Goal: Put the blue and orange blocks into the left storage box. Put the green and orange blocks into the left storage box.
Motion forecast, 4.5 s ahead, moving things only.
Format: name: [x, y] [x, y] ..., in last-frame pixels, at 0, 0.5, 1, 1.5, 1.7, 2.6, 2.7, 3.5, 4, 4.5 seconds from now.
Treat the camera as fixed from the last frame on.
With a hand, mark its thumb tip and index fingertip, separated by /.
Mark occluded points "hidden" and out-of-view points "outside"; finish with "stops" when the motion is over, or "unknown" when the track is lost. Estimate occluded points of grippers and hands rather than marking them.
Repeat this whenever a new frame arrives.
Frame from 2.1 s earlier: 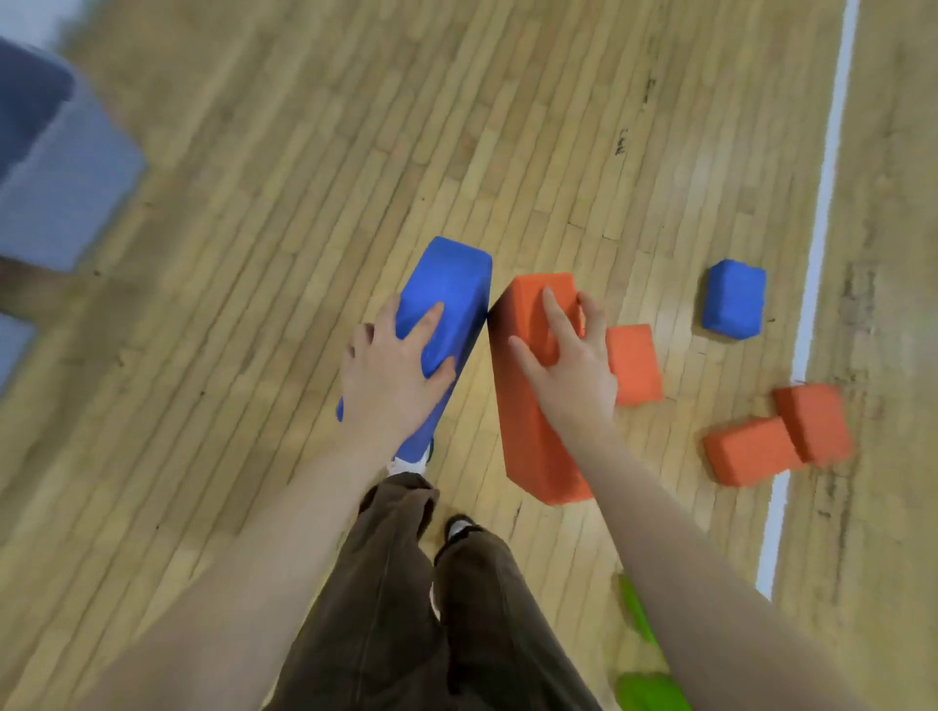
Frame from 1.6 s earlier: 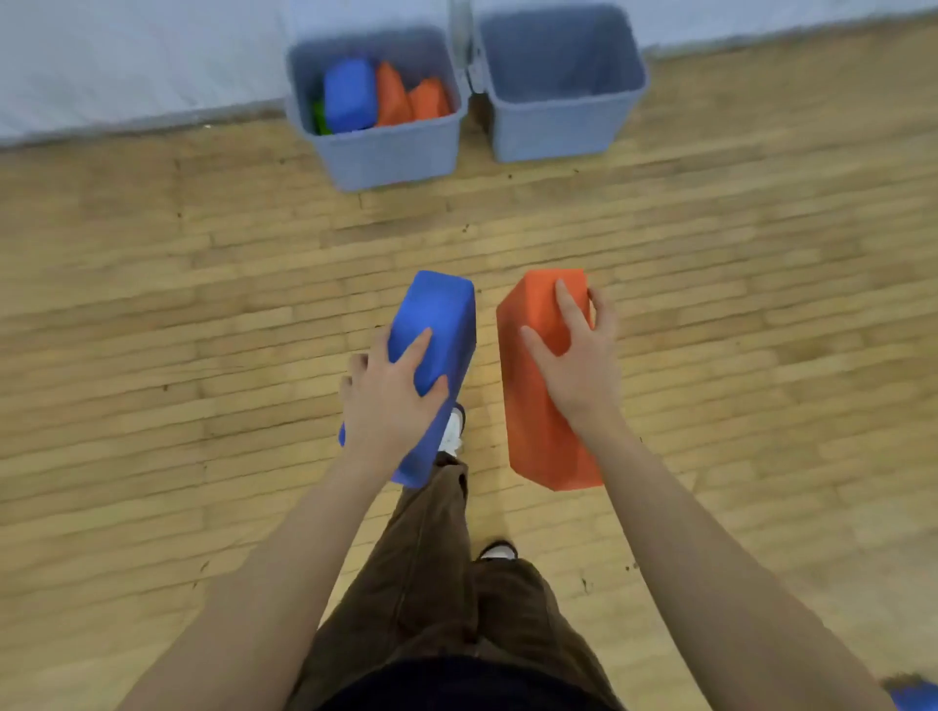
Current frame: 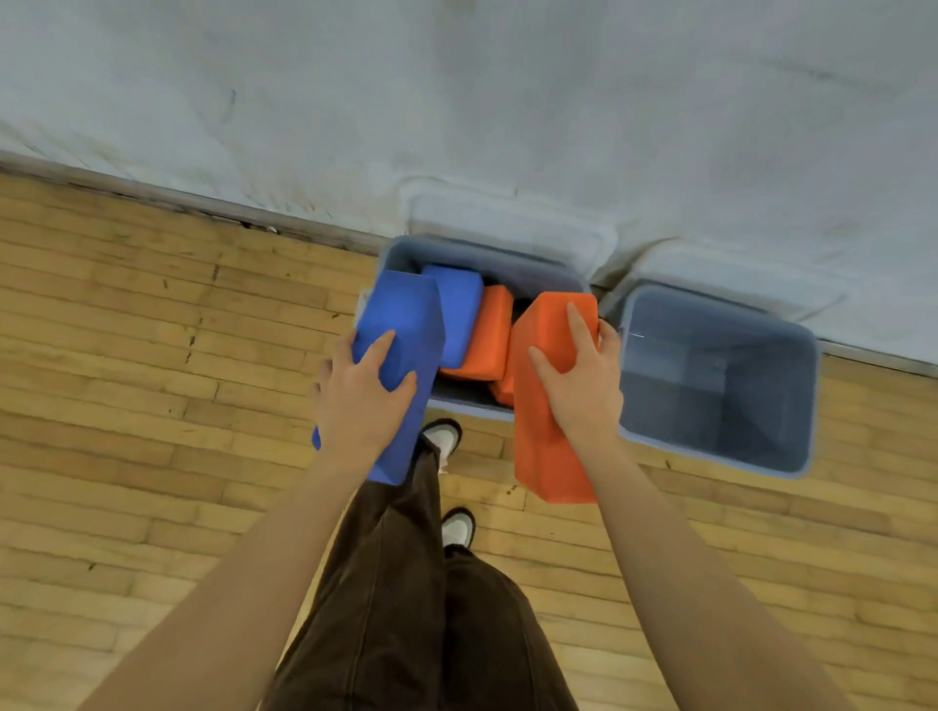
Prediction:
blue foam block: [393, 359] [435, 278] [410, 282] [410, 282] hidden hidden hidden hidden hidden hidden
orange foam block: [555, 396] [523, 317] [505, 319] [505, 319] [505, 319] hidden hidden hidden hidden hidden
left hand: [408, 371]/[386, 328] [454, 299]/[441, 271] [523, 305]/[529, 292] outside/[597, 702] outside outside outside outside outside outside
right hand: [538, 346]/[578, 305] [523, 288]/[543, 268] [594, 351]/[607, 340] outside outside outside outside outside outside outside

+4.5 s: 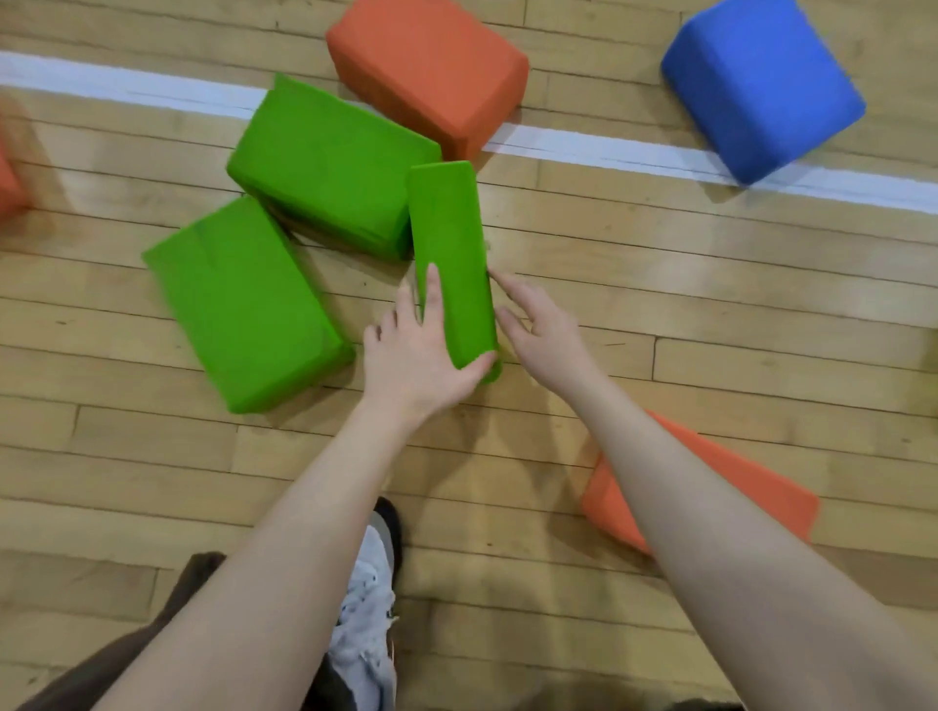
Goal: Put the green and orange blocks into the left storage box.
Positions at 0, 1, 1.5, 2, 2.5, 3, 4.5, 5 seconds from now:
green foam block: [453, 264] [572, 365] [564, 352] [562, 362] [561, 252] hidden hidden hidden
orange foam block: [701, 494] [692, 502] [708, 465] [698, 501] [821, 474] hidden hidden hidden
left hand: [493, 347]/[430, 259] [621, 468]/[585, 387] [608, 456]/[569, 380] [591, 446]/[561, 380] [617, 372]/[538, 237] unknown
right hand: [501, 307]/[490, 265] [638, 470]/[673, 409] [664, 422]/[706, 387] [667, 472]/[667, 407] [789, 376]/[878, 227] unknown

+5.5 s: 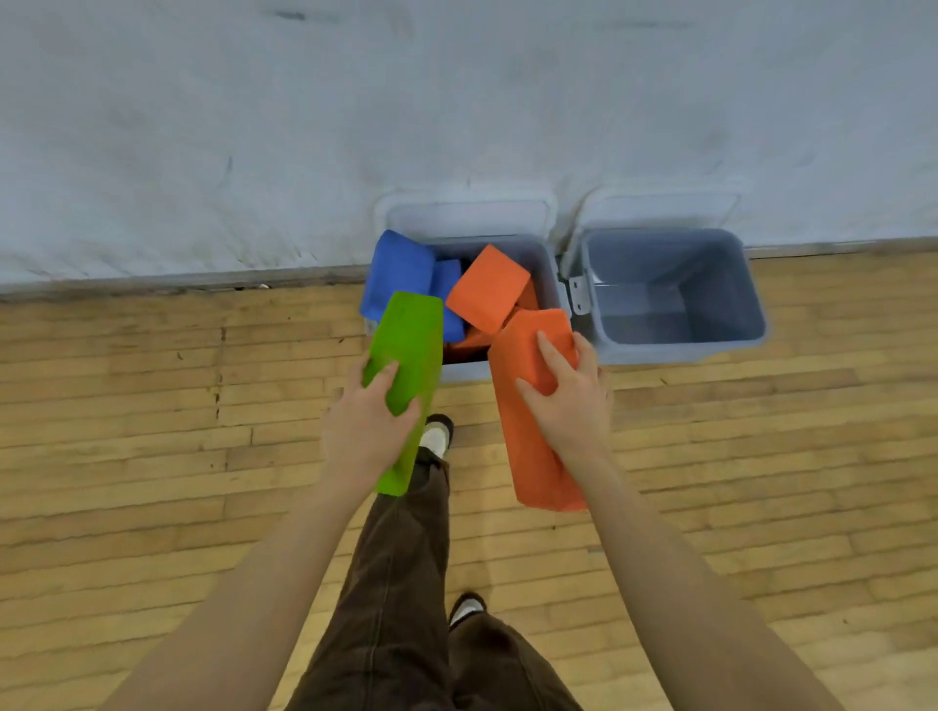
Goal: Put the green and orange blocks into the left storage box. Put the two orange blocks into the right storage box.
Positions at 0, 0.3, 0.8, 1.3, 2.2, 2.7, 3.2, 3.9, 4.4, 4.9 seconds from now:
green foam block: [405, 381] [418, 216] [453, 198] [467, 212] [558, 294] hidden hidden hidden hidden hidden
orange foam block: [541, 408] [521, 252] [542, 229] [526, 242] [631, 319] hidden hidden hidden hidden hidden
left hand: [418, 395]/[395, 356] [430, 262]/[416, 236] [459, 263]/[446, 242] [473, 262]/[466, 241] [610, 472]/[599, 484] outside outside outside outside outside
right hand: [520, 377]/[542, 328] [512, 254]/[532, 220] [529, 247]/[547, 225] [523, 268]/[528, 261] [709, 653]/[705, 640] outside outside outside outside outside

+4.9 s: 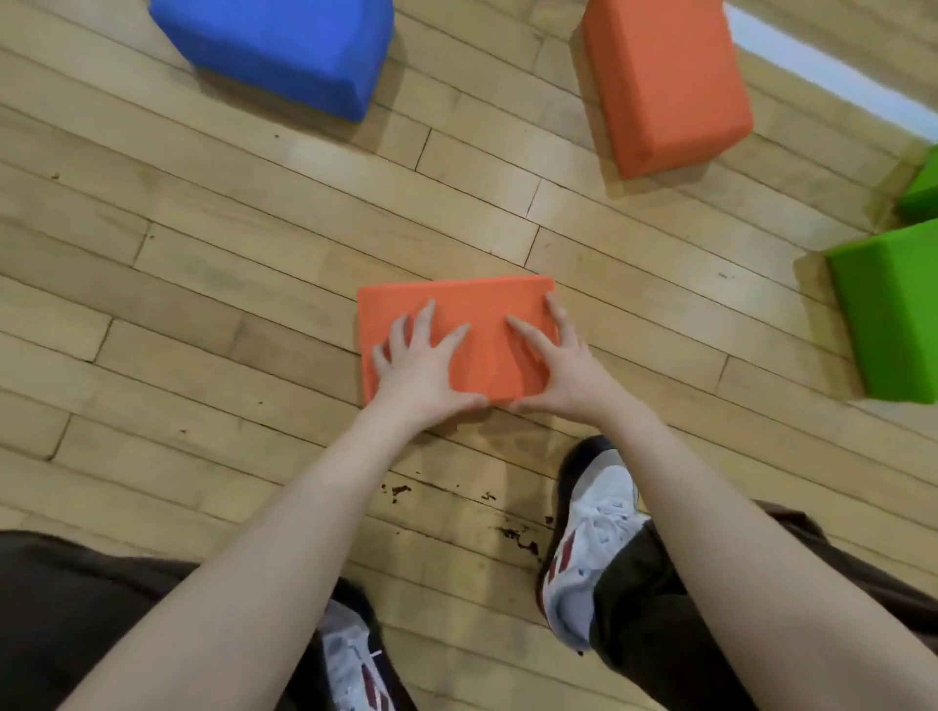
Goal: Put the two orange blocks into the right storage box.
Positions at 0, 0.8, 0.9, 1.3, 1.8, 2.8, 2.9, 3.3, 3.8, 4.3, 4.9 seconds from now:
orange foam block: [457, 340] [424, 258] [423, 238] [489, 142] [502, 119] [435, 195] [438, 194] [422, 207] [247, 247] hidden outside
orange foam block: [667, 81] [667, 81] [667, 81] [667, 81] [660, 75] [543, 136] [546, 136] [535, 179] [465, 176] [29, 201] outside
left hand: [488, 398]/[468, 319] [436, 305]/[435, 215] [441, 275]/[434, 191] [534, 138]/[497, 76] [557, 115]/[521, 37] [467, 193]/[437, 118] [460, 224]/[438, 132] [436, 237]/[404, 170] [35, 264]/outside unknown
right hand: [509, 409]/[510, 313] [481, 220]/[505, 187] [483, 187]/[503, 147] [625, 73]/[641, 41] [624, 130]/[645, 83] [495, 164]/[560, 100] [497, 169]/[551, 109] [497, 219]/[542, 155] [368, 184]/outside unknown

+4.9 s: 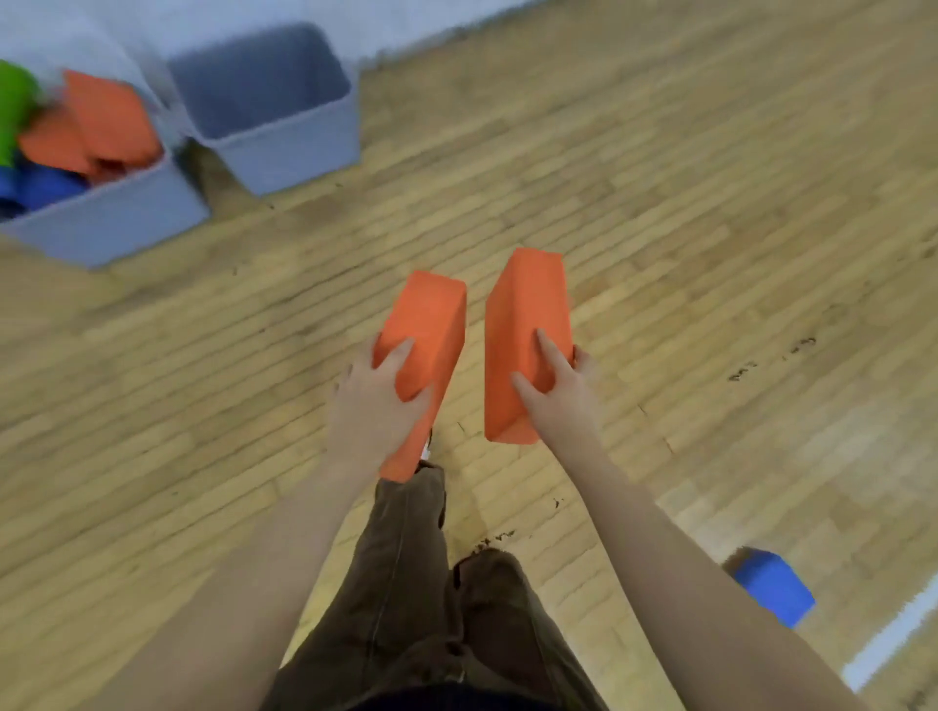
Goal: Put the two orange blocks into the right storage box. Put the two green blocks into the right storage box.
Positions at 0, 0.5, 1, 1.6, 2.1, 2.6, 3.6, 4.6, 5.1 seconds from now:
orange foam block: [416, 364] [181, 330] [171, 161] [174, 62] [221, 100] [221, 100] hidden hidden hidden
orange foam block: [528, 344] [306, 271] [318, 181] [302, 111] [307, 154] [307, 154] hidden hidden hidden
left hand: [406, 362]/[400, 353] [74, 303]/[28, 275] [51, 48]/[23, 21] outside outside outside [270, 368]/[277, 377] outside outside
right hand: [516, 368]/[542, 325] [165, 258]/[170, 207] [159, 65]/[180, 31] outside outside outside [150, 440]/[173, 446] outside outside

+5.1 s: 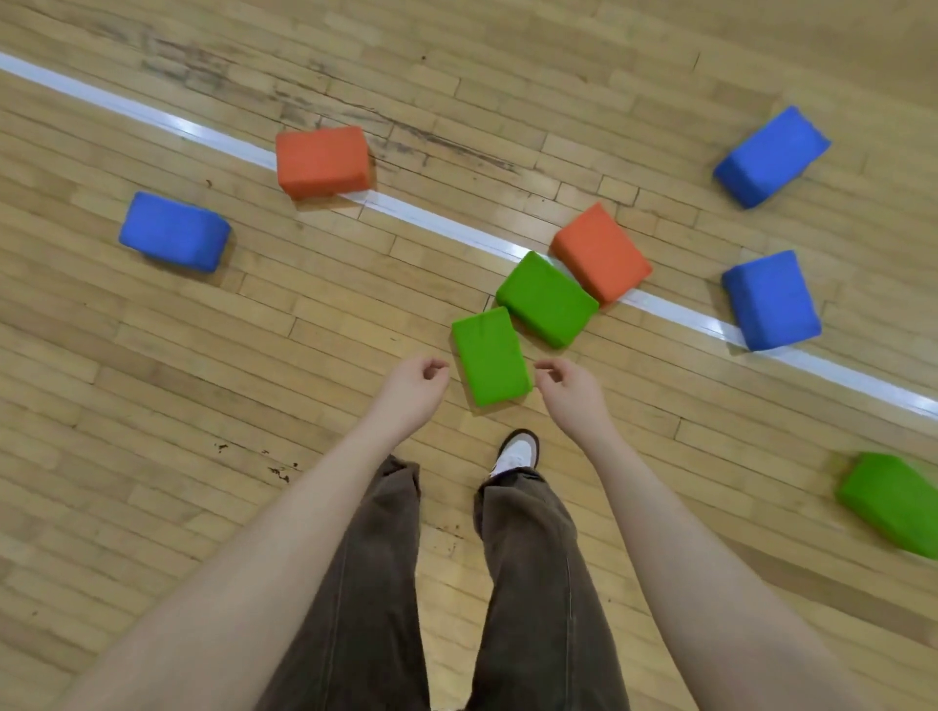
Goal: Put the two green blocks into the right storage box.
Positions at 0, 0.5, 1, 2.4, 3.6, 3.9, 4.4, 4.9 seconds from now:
green foam block: [491, 356] [491, 356] [489, 354] [449, 307] [436, 311] [440, 314] [353, 298] [155, 467]
green foam block: [547, 299] [547, 299] [547, 299] [547, 299] [491, 327] [491, 329] [443, 328] [315, 426]
left hand: [443, 368]/[449, 365] [471, 350]/[468, 338] [477, 354]/[480, 328] [447, 315]/[440, 296] [447, 321]/[438, 294] [449, 323]/[438, 296] [369, 315]/[340, 273] [171, 488]/[93, 438]
right hand: [541, 371]/[535, 365] [509, 358]/[512, 351] [496, 357]/[522, 339] [479, 307]/[486, 283] [474, 334]/[479, 300] [474, 328]/[479, 296] [413, 323]/[423, 268] [256, 429]/[247, 328]

